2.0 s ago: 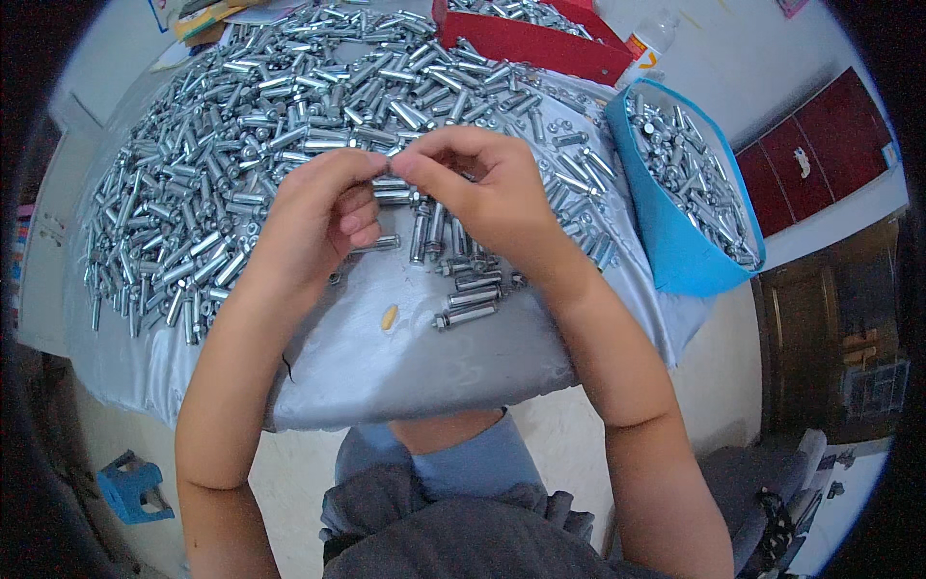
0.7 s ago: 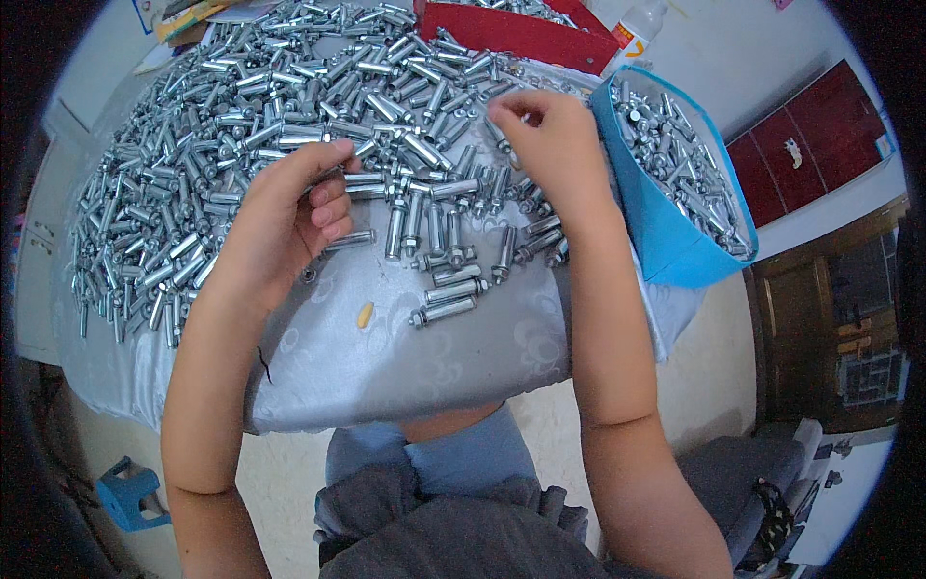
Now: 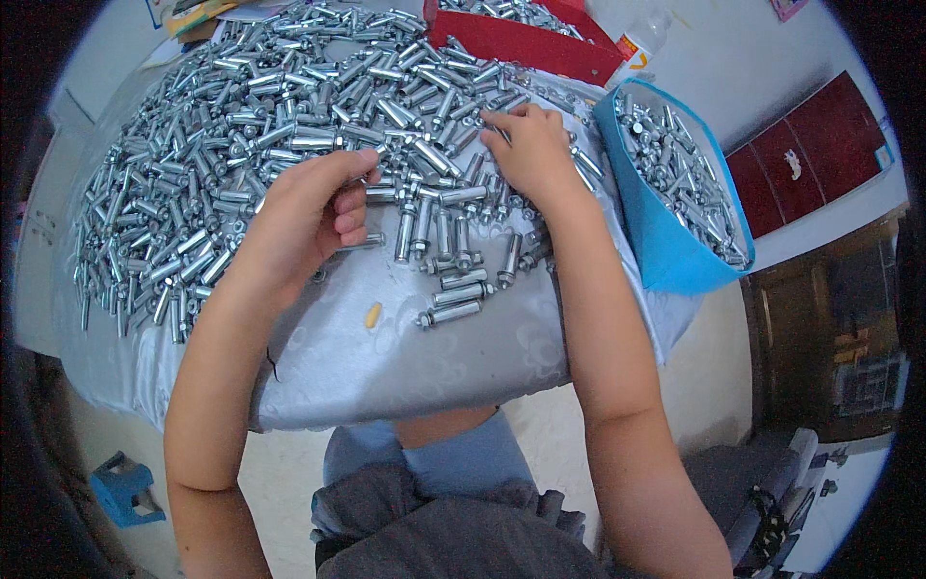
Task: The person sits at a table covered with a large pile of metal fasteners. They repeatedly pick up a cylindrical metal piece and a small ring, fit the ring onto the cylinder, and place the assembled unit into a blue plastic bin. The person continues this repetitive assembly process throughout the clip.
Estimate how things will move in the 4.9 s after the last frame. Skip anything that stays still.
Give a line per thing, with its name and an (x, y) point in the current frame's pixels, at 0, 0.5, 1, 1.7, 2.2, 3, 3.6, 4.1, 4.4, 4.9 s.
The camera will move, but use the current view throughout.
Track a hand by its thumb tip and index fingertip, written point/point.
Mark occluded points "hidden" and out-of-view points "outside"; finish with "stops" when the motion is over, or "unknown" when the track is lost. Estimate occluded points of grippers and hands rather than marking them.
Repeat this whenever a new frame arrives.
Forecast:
silver sleeve anchor bolt: (379, 190) (377, 191) (381, 193) (386, 220) (376, 168) (377, 182) (375, 185) (385, 190) (395, 183) (403, 191)
small metal hex nut: hidden (467, 119) (396, 173) (399, 217) (391, 163) (392, 180) (391, 185) (404, 190) (415, 179) hidden
left hand: (369, 153)/(370, 181) (374, 155)/(375, 185) (376, 161)/(380, 191) (386, 182)/(389, 215) (359, 126)/(382, 160) (367, 136)/(375, 168) (370, 135)/(378, 170) (379, 142)/(388, 172) (380, 151)/(396, 164) (389, 163)/(408, 171)
right hand: (490, 137)/(491, 119) (468, 136)/(478, 123) (405, 183)/(402, 176) (405, 227)/(396, 194) (405, 172)/(394, 146) (409, 197)/(412, 164) (402, 205)/(408, 177) (397, 189)/(411, 184) (400, 177)/(416, 198) (412, 172)/(420, 194)

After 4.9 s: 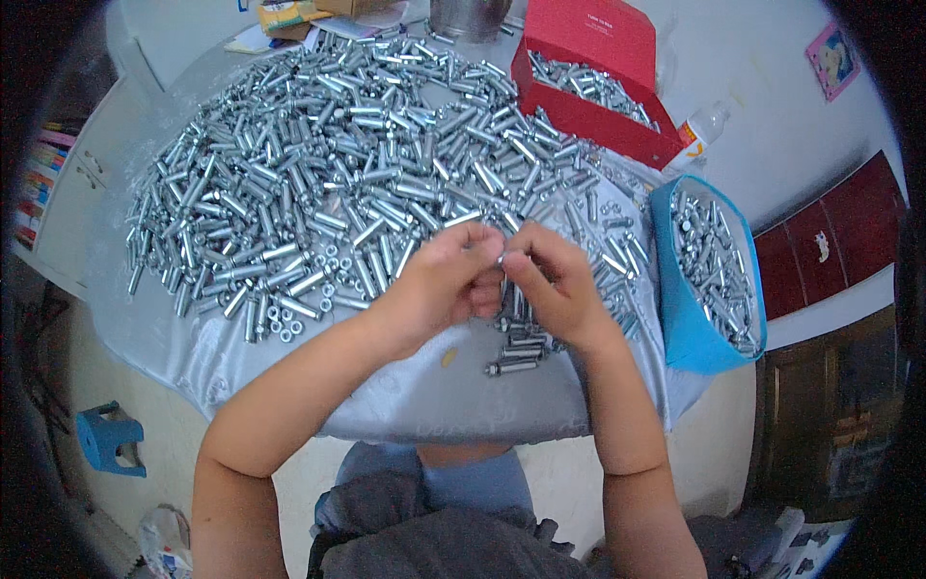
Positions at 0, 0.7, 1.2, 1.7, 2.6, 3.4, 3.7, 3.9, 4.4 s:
silver sleeve anchor bolt: (499, 261) (522, 259) hidden hidden hidden hidden hidden hidden hidden
left hand: (495, 237)/(504, 243) (502, 279)/(504, 263) (371, 142)/(386, 147) (402, 185)/(398, 165) (401, 181)/(402, 169) (401, 183)/(402, 171) (404, 183)/(403, 169) (404, 184)/(407, 168) (401, 191)/(405, 167)
right hand: (513, 250)/(510, 264) (538, 222)/(518, 284) (555, 210)/(540, 238) (516, 103)/(532, 99) (467, 139)/(480, 123) (527, 151)/(522, 144) (522, 116)/(516, 106) (520, 109)/(520, 84) (514, 100)/(512, 91)

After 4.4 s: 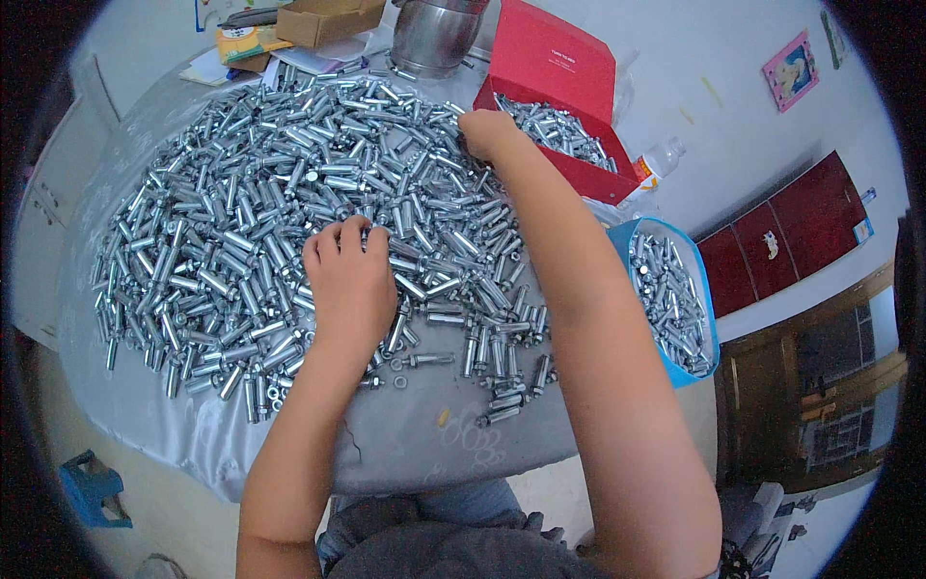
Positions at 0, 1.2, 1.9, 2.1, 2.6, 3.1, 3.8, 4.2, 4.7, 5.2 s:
right hand: (473, 143)/(470, 132) (458, 142)/(461, 135) (449, 151)/(464, 152) (462, 108)/(467, 113) (465, 127)/(464, 128) (454, 135)/(456, 127) (454, 97)/(465, 93) (443, 107)/(452, 101) (449, 135)/(446, 122) (441, 106)/(445, 102)

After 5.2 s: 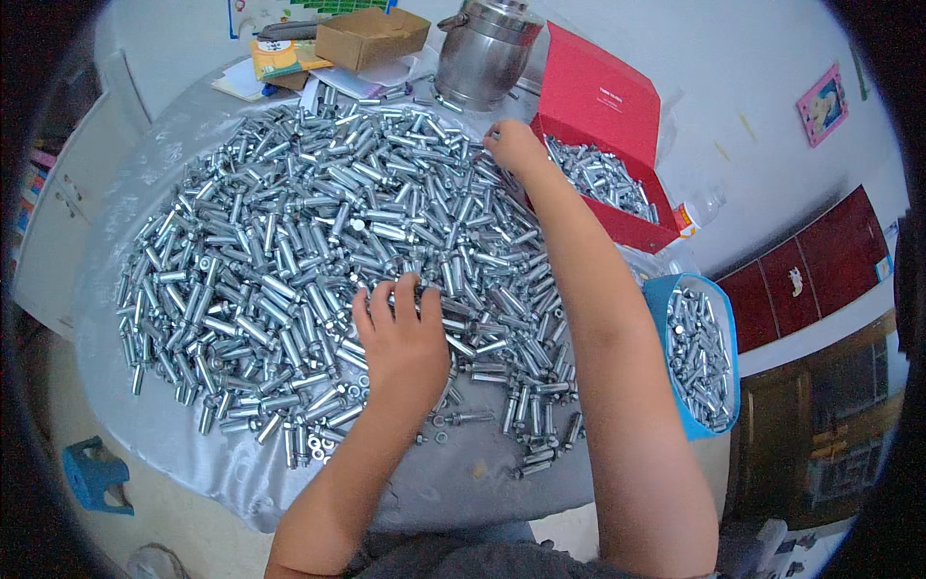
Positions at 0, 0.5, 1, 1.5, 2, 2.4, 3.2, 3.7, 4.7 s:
left hand: (427, 320)/(430, 294) (429, 324)/(429, 296) (433, 326)/(433, 297) (437, 310)/(432, 293) (446, 315)/(442, 300) (439, 303)/(438, 294) (253, 135)/(249, 135) (252, 118)/(246, 127) (240, 139)/(244, 134)
right hand: (488, 143)/(492, 139) (485, 149)/(493, 142) (437, 112)/(446, 113) (440, 176)/(445, 168) (568, 285)/(551, 295) (593, 291)/(577, 299) (574, 313)/(560, 323) (589, 327)/(575, 344) (593, 328)/(579, 346)

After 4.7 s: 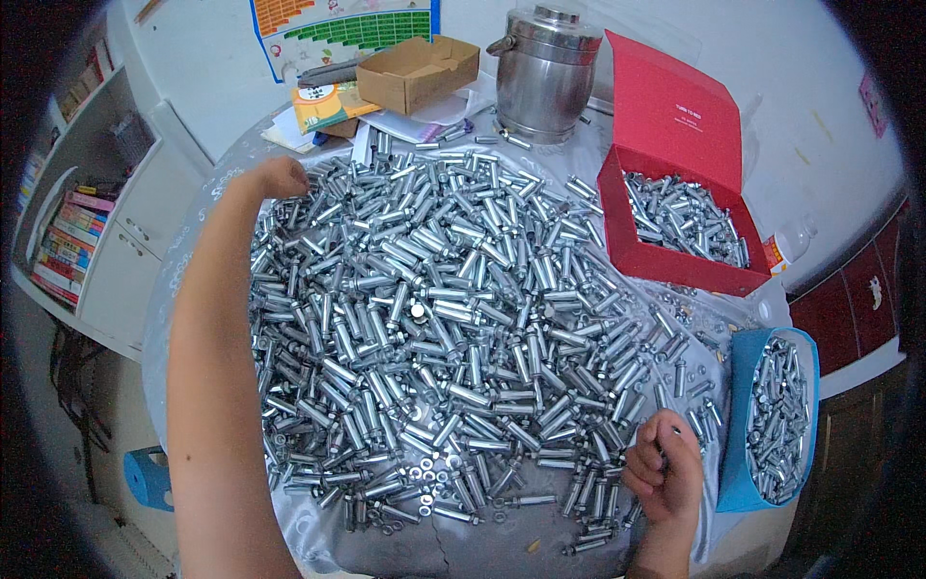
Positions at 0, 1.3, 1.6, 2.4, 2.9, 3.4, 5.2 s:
bunch of silver anchor bolts: hidden hidden hidden (594, 340) (664, 394) hidden (653, 436)
left hand: (295, 192)/(299, 186) (303, 172)/(309, 163) (314, 181)/(304, 170) (582, 348)/(571, 328) (641, 464)/(674, 411) (651, 442)/(679, 390) (360, 95)/(359, 104)
right hand: (668, 419)/(651, 437) (656, 422)/(640, 441) (651, 426)/(637, 446) (656, 410)/(627, 402) (640, 387)/(606, 392) (653, 389)/(632, 382) (668, 404)/(662, 410)

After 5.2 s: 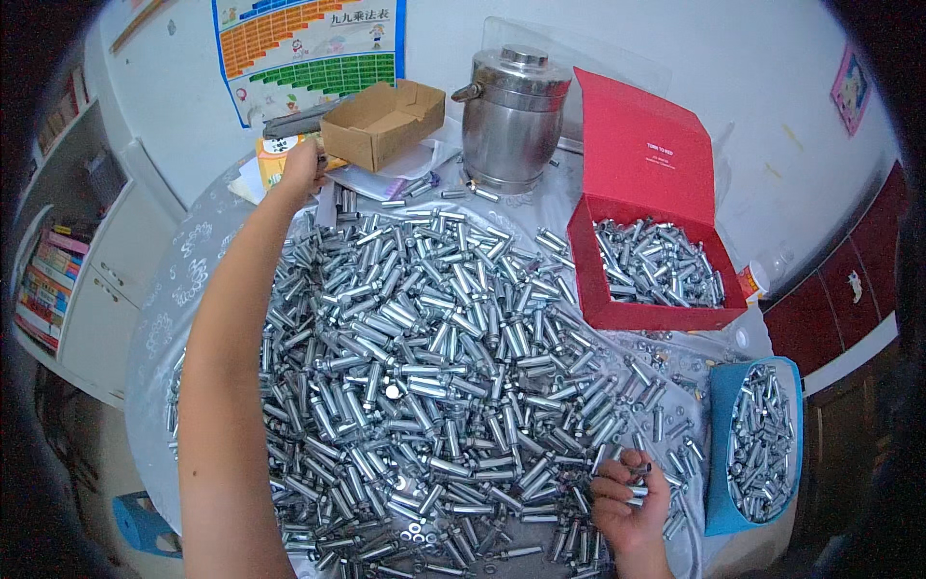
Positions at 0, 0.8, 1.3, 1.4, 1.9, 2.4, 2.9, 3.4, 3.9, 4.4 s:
handful of silver anchor bolts: hidden (348, 218) (335, 187) (343, 191) (366, 191) (366, 209) (341, 185) (340, 206) (360, 188) (353, 192)
left hand: (332, 147)/(331, 156) (333, 235)/(332, 229) (342, 192)/(330, 189) (352, 200)/(334, 195) (366, 195)/(350, 195) (354, 220)/(368, 207) (351, 200)/(344, 193) (339, 212)/(325, 209) (362, 205)/(345, 199) (363, 208)/(359, 189)
right hand: (649, 453)/(643, 461) (639, 454)/(629, 465) (642, 450)/(633, 458) (643, 451)/(634, 459) (643, 452)/(634, 461) (644, 455)/(634, 465) (641, 456)/(633, 468) stops

